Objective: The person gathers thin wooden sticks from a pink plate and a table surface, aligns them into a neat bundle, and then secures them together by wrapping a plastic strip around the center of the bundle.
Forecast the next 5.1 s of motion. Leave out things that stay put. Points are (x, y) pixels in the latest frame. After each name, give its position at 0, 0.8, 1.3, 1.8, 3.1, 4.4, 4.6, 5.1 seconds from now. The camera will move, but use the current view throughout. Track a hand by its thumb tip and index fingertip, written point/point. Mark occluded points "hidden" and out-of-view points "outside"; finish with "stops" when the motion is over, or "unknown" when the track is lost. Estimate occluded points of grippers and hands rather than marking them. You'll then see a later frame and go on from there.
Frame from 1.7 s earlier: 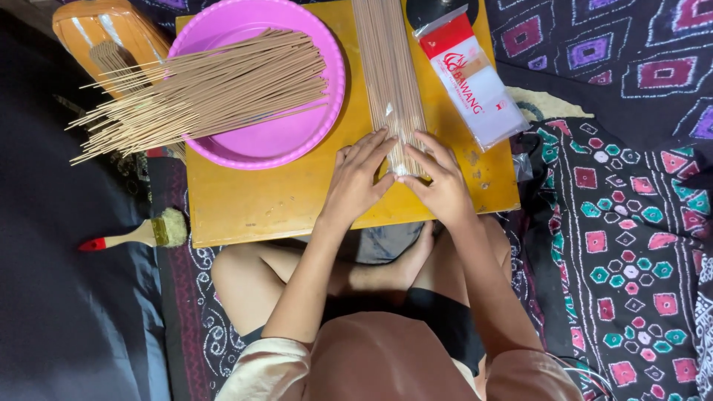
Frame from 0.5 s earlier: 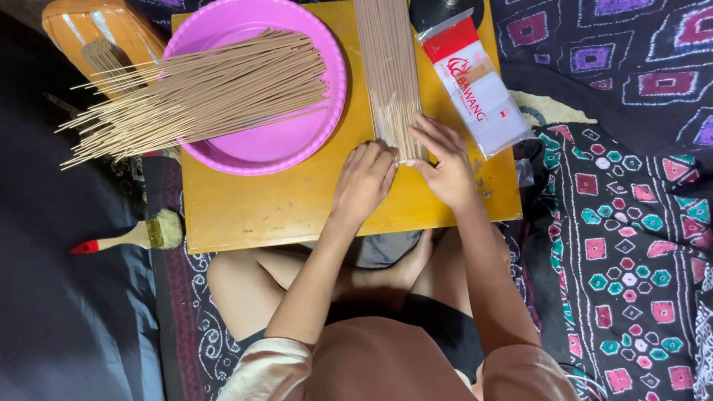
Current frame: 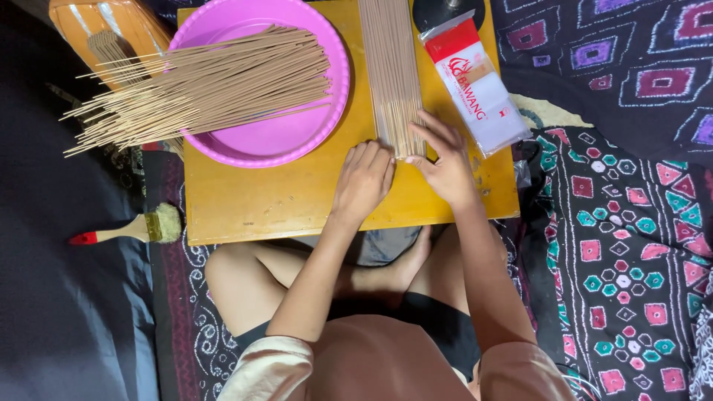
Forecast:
left hand: (393, 155)/(391, 156) (403, 164)/(398, 133) (403, 170)/(395, 130) (396, 161)/(389, 129) (393, 161)/(386, 130) (397, 159)/(389, 125) (396, 157)/(392, 143) (390, 152)/(387, 138)
right hand: (403, 158)/(408, 124) (419, 149)/(400, 128) (405, 158)/(407, 123) (401, 159)/(413, 124) (407, 159)/(419, 115) (400, 157)/(414, 118) (401, 156)/(414, 119) (399, 162)/(416, 120)

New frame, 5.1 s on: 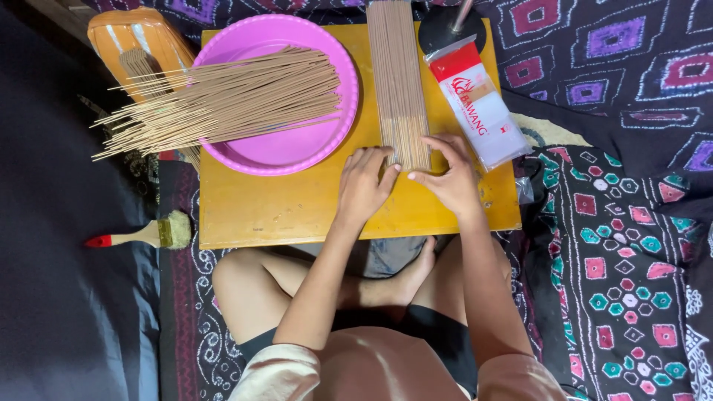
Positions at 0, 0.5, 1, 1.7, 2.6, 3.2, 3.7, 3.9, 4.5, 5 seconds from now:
clear plastic packet of sticks: (399, 87) (399, 85) (397, 88) (397, 89) (395, 87) (396, 86) (393, 83) (395, 82) (396, 83) (380, 90)
left hand: (397, 166)/(394, 153) (399, 173)/(391, 143) (401, 174)/(389, 142) (402, 171)/(400, 150) (401, 169)/(396, 147) (399, 168)/(392, 142) (396, 169)/(390, 139) (394, 169)/(391, 140) (392, 163)/(389, 147) (297, 163)/(297, 154)
right hand: (406, 177)/(422, 138) (407, 171)/(424, 135) (406, 170)/(421, 135) (412, 165)/(409, 146) (412, 163)/(407, 144) (408, 171)/(413, 135) (412, 164)/(414, 135) (414, 163)/(415, 135) (418, 160)/(420, 135) (427, 164)/(408, 167)

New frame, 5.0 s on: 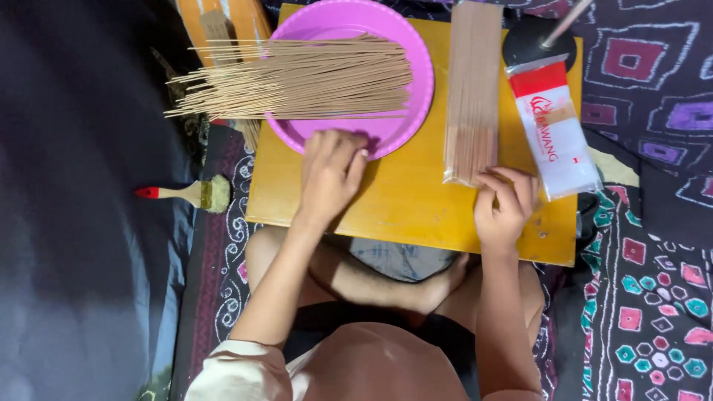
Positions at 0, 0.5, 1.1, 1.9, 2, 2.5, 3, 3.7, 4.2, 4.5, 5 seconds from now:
bundle of thin wooden sticks: hidden hidden hidden (300, 111) (300, 111) (304, 111) (306, 111) (303, 134) (389, 177) (414, 215) (464, 214)
left hand: (366, 152)/(368, 144) (256, 110)/(249, 77) (259, 99)/(260, 98) (267, 112)/(262, 108) (269, 115)/(262, 108) (264, 106)/(265, 105) (258, 112)/(259, 114) (249, 148)/(250, 155) (317, 192)/(317, 198) (356, 211)/(353, 213) (355, 204)/(342, 171)
right hand: (492, 177)/(473, 176) (367, 159)/(356, 139) (363, 155)/(351, 148) (362, 154)/(351, 150) (362, 154)/(352, 151) (361, 154)/(351, 152) (361, 155)/(352, 151) (356, 166)/(350, 152) (450, 190)/(433, 156) (505, 197)/(496, 193) (564, 210)/(545, 233)

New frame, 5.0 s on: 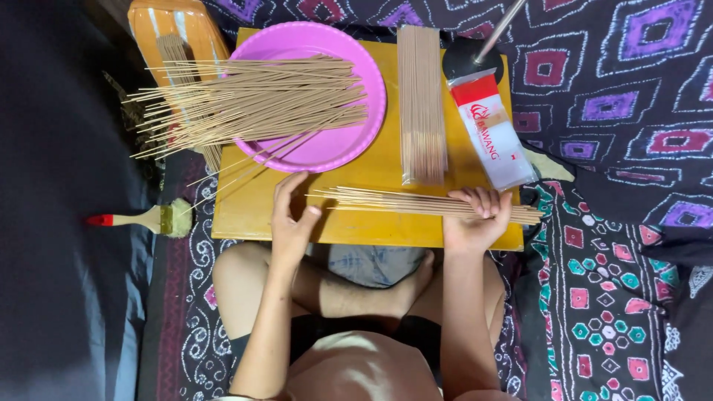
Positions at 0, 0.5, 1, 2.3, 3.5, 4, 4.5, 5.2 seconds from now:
bundle of thin wooden sticks: (426, 205) (426, 206) (434, 204) (376, 207) (344, 198) (354, 200) (343, 202) (350, 199)
left hand: (322, 203)/(306, 171) (298, 191)/(330, 170) (347, 208)/(334, 181) (312, 186)/(302, 197) (329, 192)/(327, 191) (344, 196)/(343, 196) (346, 190)/(346, 195) (340, 206)/(333, 188)
right hand: (512, 193)/(498, 216) (476, 188)/(467, 210) (469, 185)/(463, 208) (414, 216)/(413, 185) (394, 203)/(401, 190) (477, 184)/(438, 154) (393, 225)/(399, 208) (399, 210)/(402, 194)

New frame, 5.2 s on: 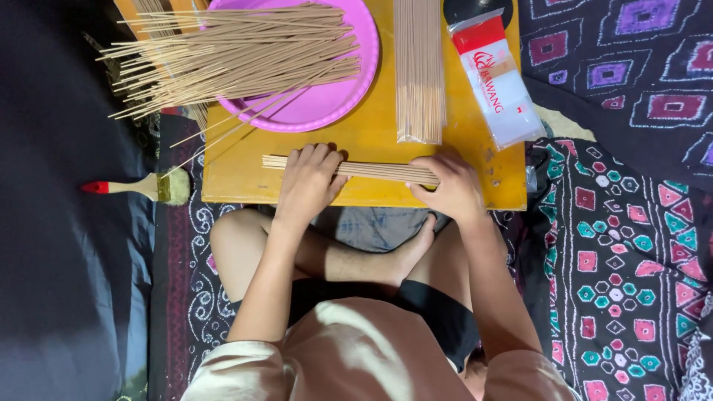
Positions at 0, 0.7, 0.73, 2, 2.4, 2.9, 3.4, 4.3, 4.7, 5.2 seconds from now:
left hand: (349, 177)/(341, 158) (349, 169)/(343, 157) (349, 169)/(343, 157) (356, 173)/(347, 154) (353, 183)/(346, 156) (370, 196)/(354, 152) (375, 201)/(360, 157) (374, 201)/(356, 156) (378, 186)/(357, 141) (378, 189)/(355, 144)
right hand: (410, 181)/(414, 164) (416, 172)/(419, 162) (415, 173)/(419, 162) (410, 177)/(415, 160) (411, 186)/(412, 155) (401, 189)/(407, 156) (394, 201)/(406, 161) (389, 197)/(404, 157) (386, 188)/(405, 146) (386, 189)/(403, 148)

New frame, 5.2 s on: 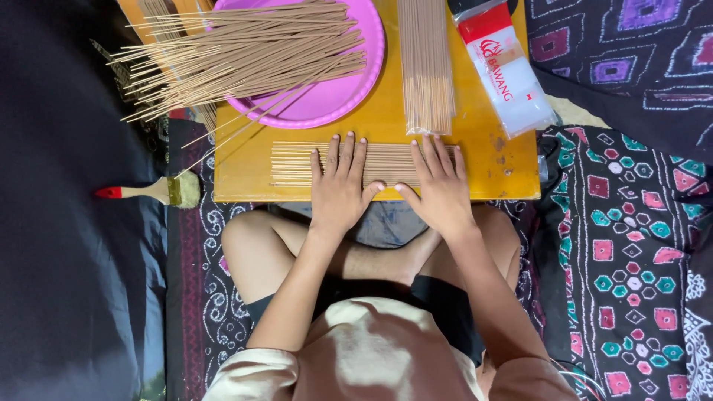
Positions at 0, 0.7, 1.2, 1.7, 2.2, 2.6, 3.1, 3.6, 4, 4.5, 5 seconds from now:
left hand: (387, 184)/(363, 139) (385, 186)/(364, 143) (394, 178)/(375, 135) (391, 171)/(375, 134) (393, 170)/(374, 130) (390, 168)/(374, 134) (391, 168)/(373, 131) (393, 175)/(375, 141) (391, 174)/(377, 143) (388, 169)/(376, 148) (386, 168)/(376, 146)
right hand: (395, 184)/(412, 142) (395, 186)/(411, 145) (397, 179)/(404, 142) (397, 176)/(408, 139) (399, 174)/(409, 135) (401, 173)/(407, 136) (402, 173)/(409, 138) (402, 170)/(401, 140) (399, 182)/(404, 141) (399, 173)/(401, 144) (400, 173)/(398, 143)

